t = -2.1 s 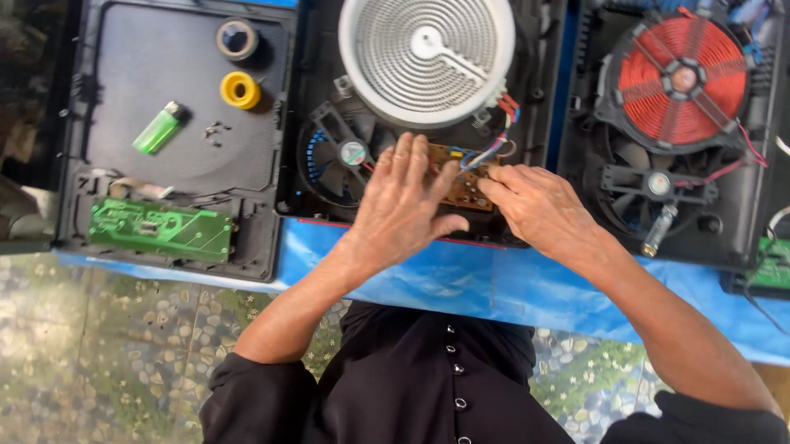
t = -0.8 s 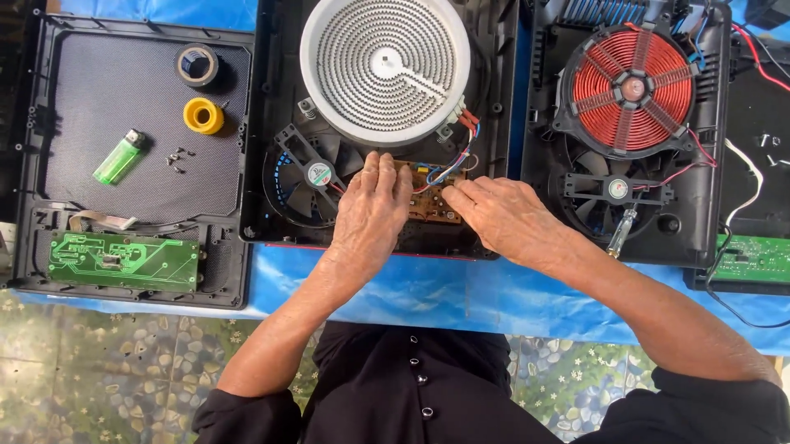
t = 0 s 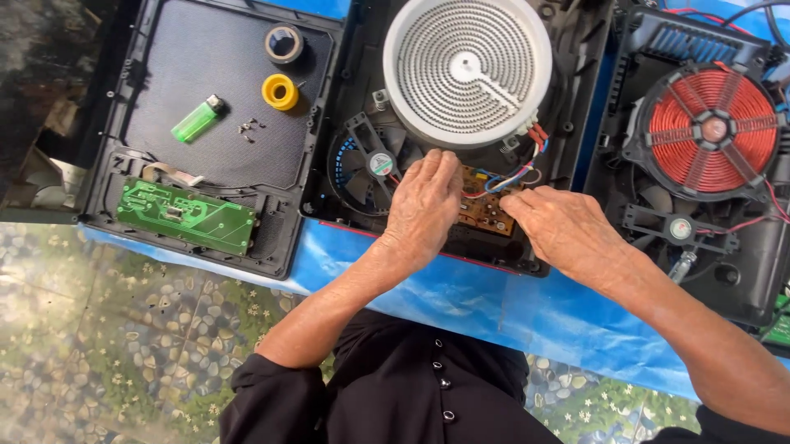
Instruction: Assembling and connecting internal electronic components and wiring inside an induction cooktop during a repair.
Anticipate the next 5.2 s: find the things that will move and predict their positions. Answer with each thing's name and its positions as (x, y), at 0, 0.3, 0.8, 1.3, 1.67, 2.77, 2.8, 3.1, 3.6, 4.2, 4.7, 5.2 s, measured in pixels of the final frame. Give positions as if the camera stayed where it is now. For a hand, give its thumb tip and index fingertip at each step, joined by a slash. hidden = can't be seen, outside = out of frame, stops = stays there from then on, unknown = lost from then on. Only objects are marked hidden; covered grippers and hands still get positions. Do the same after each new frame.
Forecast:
brown circuit board with heatsink: (476, 202) (477, 204) (482, 220) hidden hidden hidden hidden hidden (477, 211) (479, 208) stops
small dark screw: hidden hidden hidden hidden hidden hidden hidden (229, 102) (245, 93) (516, 179) (543, 236) (526, 228)
left hand: (448, 197)/(455, 167) (441, 197)/(462, 162) (449, 172)/(448, 165) (444, 203)/(463, 175) (444, 201)/(464, 175) (448, 202)/(469, 185) (448, 202)/(469, 185) (450, 203)/(471, 189) (437, 183)/(446, 182) (443, 180)/(451, 167) (439, 188)/(452, 167) (437, 187)/(451, 166)
right hand: (525, 222)/(515, 212) (519, 216)/(519, 212) (371, 156)/(358, 153) (257, 121)/(249, 125) (253, 113)/(250, 119) (251, 109)/(245, 107) (250, 110)/(244, 107) (227, 97)/(224, 96) (247, 91)/(243, 93) (527, 180)/(524, 166) (547, 234)/(549, 233) (532, 236)/(533, 234)

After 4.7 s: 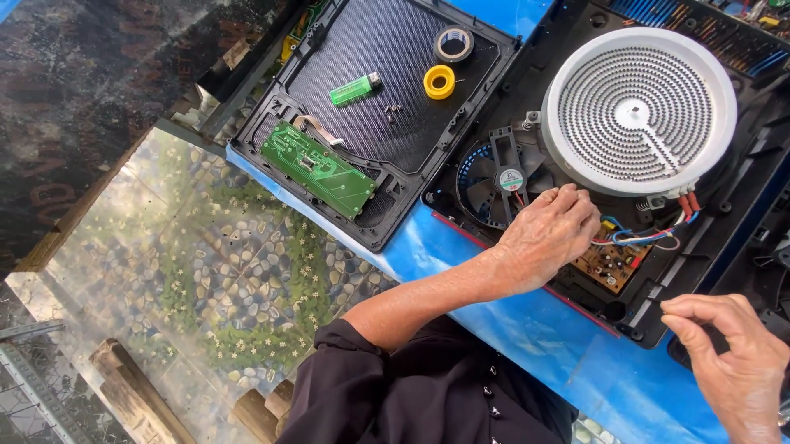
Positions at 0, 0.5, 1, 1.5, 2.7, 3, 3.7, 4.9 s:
brown circuit board with heatsink: (604, 259) (606, 257) (605, 256) (592, 247) (595, 245) (594, 244) (595, 247) (603, 251)
small dark screw: (663, 311) (647, 297) (653, 293) (664, 295) (648, 279) (637, 285) hidden hidden
left hand: (560, 224)/(586, 210) (559, 223)/(585, 208) (560, 222)/(584, 209) (551, 253)/(587, 208) (552, 255)/(583, 214) (551, 255)/(582, 213) (550, 252)/(582, 213) (552, 252)/(608, 228)
right hand: (669, 311)/(671, 310) (652, 306)/(653, 305) (662, 305)/(666, 307) (665, 319)/(671, 317) (648, 303)/(657, 302) (638, 308)/(646, 307) (648, 279)/(659, 282) (634, 281)/(647, 283)

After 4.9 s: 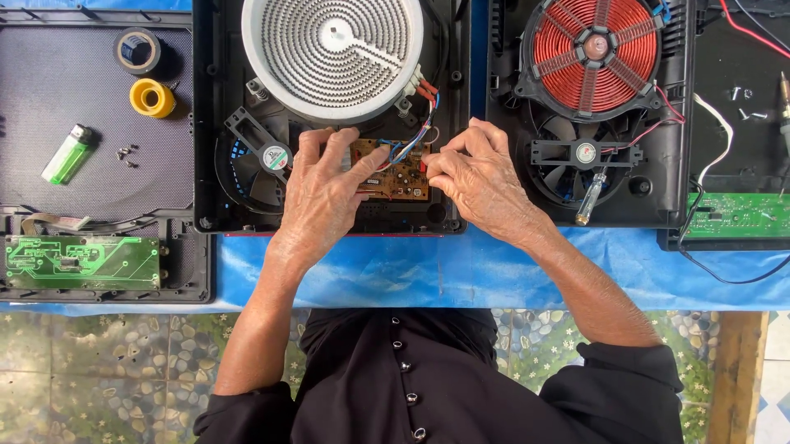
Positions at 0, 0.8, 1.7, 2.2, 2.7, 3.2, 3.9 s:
right hand: (424, 182)/(434, 178) (426, 179)/(435, 176) (419, 180)/(427, 181) (420, 184)/(430, 187) (423, 193)/(422, 187) (418, 187)/(421, 187) (422, 178)/(436, 175)

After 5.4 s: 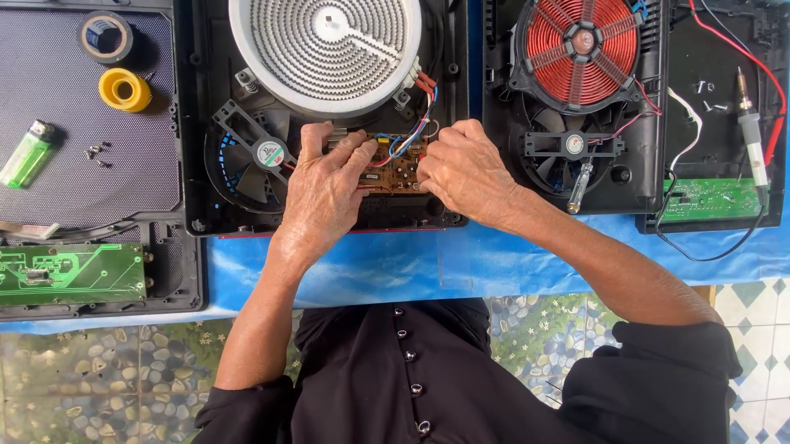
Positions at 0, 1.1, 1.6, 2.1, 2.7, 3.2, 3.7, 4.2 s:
brown circuit board with heatsink: (388, 165) (389, 166) (388, 165) (386, 166) (381, 164) (379, 163) (366, 173) (350, 160)
left hand: (358, 195)/(370, 147) (359, 193)/(371, 146) (359, 193)/(371, 143) (355, 193)/(368, 142) (271, 190)/(271, 162) (277, 209)/(275, 193) (314, 190)/(316, 179) (327, 191)/(327, 191)
right hand: (416, 187)/(431, 176) (419, 182)/(438, 180) (415, 187)/(433, 181) (418, 187)/(430, 182) (422, 186)/(432, 184) (425, 188)/(431, 183) (392, 188)/(393, 178) (357, 198)/(357, 184)

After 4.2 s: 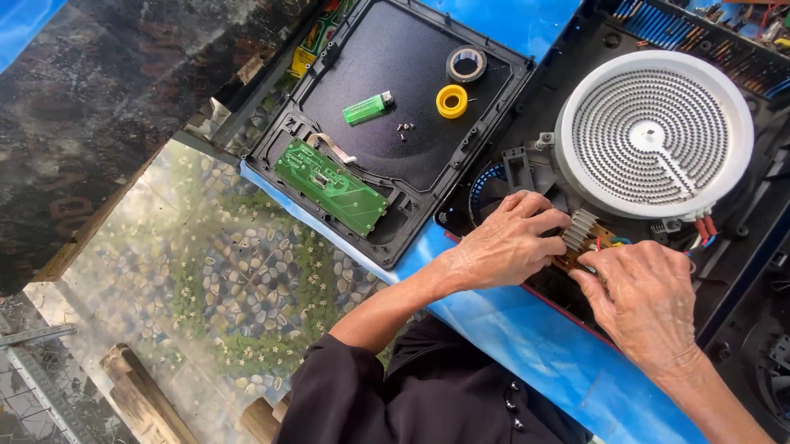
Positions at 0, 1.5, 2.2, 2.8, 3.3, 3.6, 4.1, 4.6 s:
right hand: (573, 272)/(586, 263) (579, 252)/(583, 265) (566, 261)/(575, 266) stops

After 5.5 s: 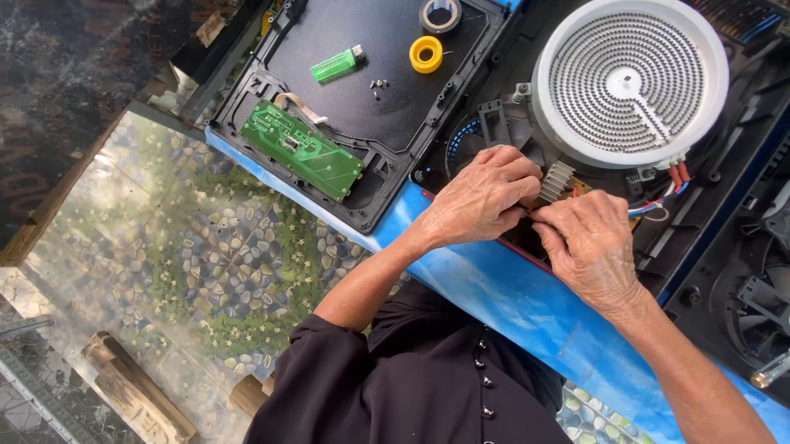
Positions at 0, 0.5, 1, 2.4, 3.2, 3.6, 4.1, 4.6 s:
brown circuit board with heatsink: (569, 189) (566, 186) (583, 218) (562, 222) (579, 212) (581, 217) (575, 223) (573, 226)
small dark screw: hidden hidden hidden hidden (458, 69) (527, 120) (559, 183) (561, 199)
left hand: (521, 210)/(526, 200) (522, 210)/(523, 203) (516, 209)/(511, 207) (518, 216)/(519, 202) (509, 201)/(513, 200) (515, 205)/(516, 204) stops
right hand: (536, 221)/(539, 214) (536, 227)/(526, 212) (466, 140)/(443, 138) (382, 78)/(381, 66) (461, 68)/(465, 72) (530, 123)/(537, 120) (561, 187)/(566, 181) (561, 202)/(567, 198)

